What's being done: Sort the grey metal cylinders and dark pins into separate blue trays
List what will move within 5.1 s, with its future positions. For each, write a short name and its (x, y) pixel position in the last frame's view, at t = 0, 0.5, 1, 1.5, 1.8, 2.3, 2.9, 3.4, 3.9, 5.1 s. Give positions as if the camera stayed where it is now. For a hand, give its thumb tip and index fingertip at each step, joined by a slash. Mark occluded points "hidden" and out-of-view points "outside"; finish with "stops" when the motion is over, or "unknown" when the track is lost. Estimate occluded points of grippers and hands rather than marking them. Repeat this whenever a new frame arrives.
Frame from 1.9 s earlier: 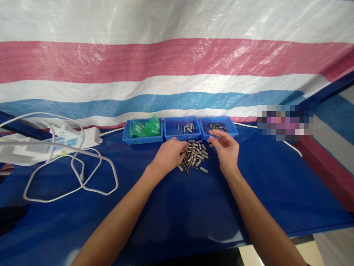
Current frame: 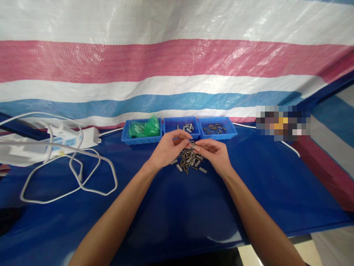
dark metal pin: hidden hidden hidden hidden hidden (190, 143) (190, 138) (197, 143) hidden hidden
left hand: (191, 141)/(192, 140) (190, 146)/(191, 149) (184, 153)/(186, 155) (183, 151)/(188, 150) (182, 147)/(188, 143) (189, 147)/(191, 147) (192, 137)/(183, 153) (189, 145)/(187, 152) (182, 153)/(186, 154) (183, 149)/(190, 144)
right hand: (196, 149)/(196, 144) (195, 147)/(195, 144) (207, 138)/(211, 129) (206, 138)/(206, 134) (206, 138)/(206, 135) (202, 140)/(201, 139) (193, 152)/(193, 144) (199, 144)/(199, 143) (208, 137)/(210, 132) (205, 139)/(204, 136)

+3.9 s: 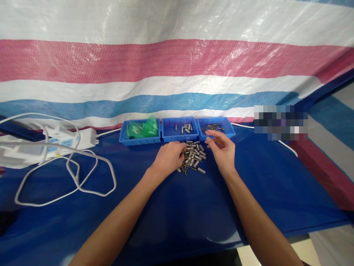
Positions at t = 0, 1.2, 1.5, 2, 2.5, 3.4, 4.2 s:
dark metal pin: hidden hidden (189, 145) (191, 143) (192, 147) (200, 142) hidden
left hand: (181, 154)/(184, 155) (182, 150)/(189, 145) (187, 148)/(192, 146) (192, 144)/(188, 149) (193, 148)/(189, 153) (182, 155)/(184, 151) (179, 153)/(186, 150)
right hand: (207, 138)/(208, 132) (203, 139)/(202, 137) (200, 142)/(199, 139) (195, 150)/(193, 143) (194, 150)/(195, 146) (200, 143)/(201, 140) (205, 139)/(203, 135)

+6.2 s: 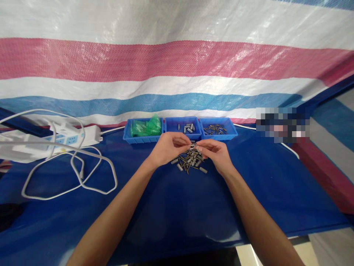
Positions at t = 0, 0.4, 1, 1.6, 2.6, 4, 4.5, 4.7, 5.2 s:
left hand: (192, 148)/(192, 147) (191, 146)/(193, 148) (178, 151)/(180, 149) (180, 148)/(182, 150) (187, 146)/(190, 142) (181, 149)/(184, 149) (178, 149)/(184, 149) (178, 149)/(185, 148) (186, 142)/(194, 139)
right hand: (197, 149)/(197, 145) (199, 146)/(197, 144) (208, 139)/(209, 130) (206, 140)/(205, 135) (198, 145)/(197, 143) (209, 138)/(211, 131) (205, 140)/(205, 136) (205, 140)/(205, 136) (202, 142)/(202, 138)

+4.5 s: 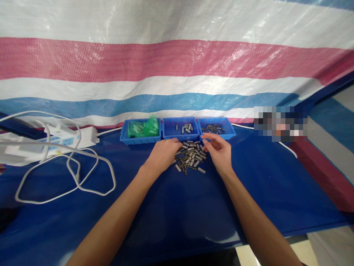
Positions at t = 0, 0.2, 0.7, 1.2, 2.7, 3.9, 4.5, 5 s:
left hand: (176, 149)/(182, 149) (175, 150)/(183, 148) (184, 143)/(191, 139) (192, 143)/(190, 142) (183, 149)/(188, 147) (180, 148)/(184, 149) (191, 143)/(185, 148) (188, 139)/(184, 143)
right hand: (203, 140)/(203, 136) (203, 140)/(202, 136) (199, 142)/(199, 138) (194, 153)/(195, 143) (196, 146)/(196, 144) (203, 140)/(204, 136) (195, 149)/(194, 142) (194, 150)/(194, 141)

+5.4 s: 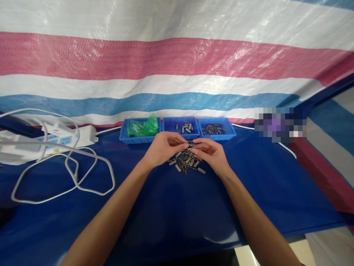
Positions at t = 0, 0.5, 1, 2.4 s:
dark metal pin: (190, 144) (198, 141) hidden hidden
left hand: (190, 146)/(189, 147) (174, 152)/(177, 151) (172, 149)/(177, 148) (186, 136)/(181, 145)
right hand: (193, 151)/(193, 142) (200, 144)/(200, 141) (205, 140)/(206, 131) (192, 152)/(193, 144)

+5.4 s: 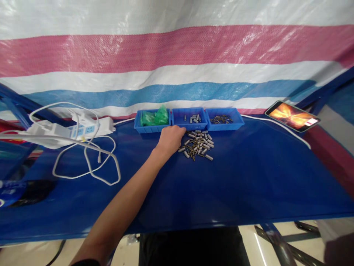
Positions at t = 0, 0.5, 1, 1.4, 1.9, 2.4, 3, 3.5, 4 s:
grey metal cylinder: hidden (194, 125) (194, 132) (186, 120) hidden hidden hidden hidden hidden
dark metal pin: hidden hidden hidden hidden hidden hidden (197, 128) (198, 130) (215, 120)
left hand: (179, 135)/(183, 134) (193, 126)/(194, 125) (195, 133)/(195, 131) (189, 123)/(187, 120) (186, 134)/(190, 135) (184, 136)/(187, 138) (196, 127)/(196, 126) (198, 129)/(195, 136) (187, 137)/(191, 135)

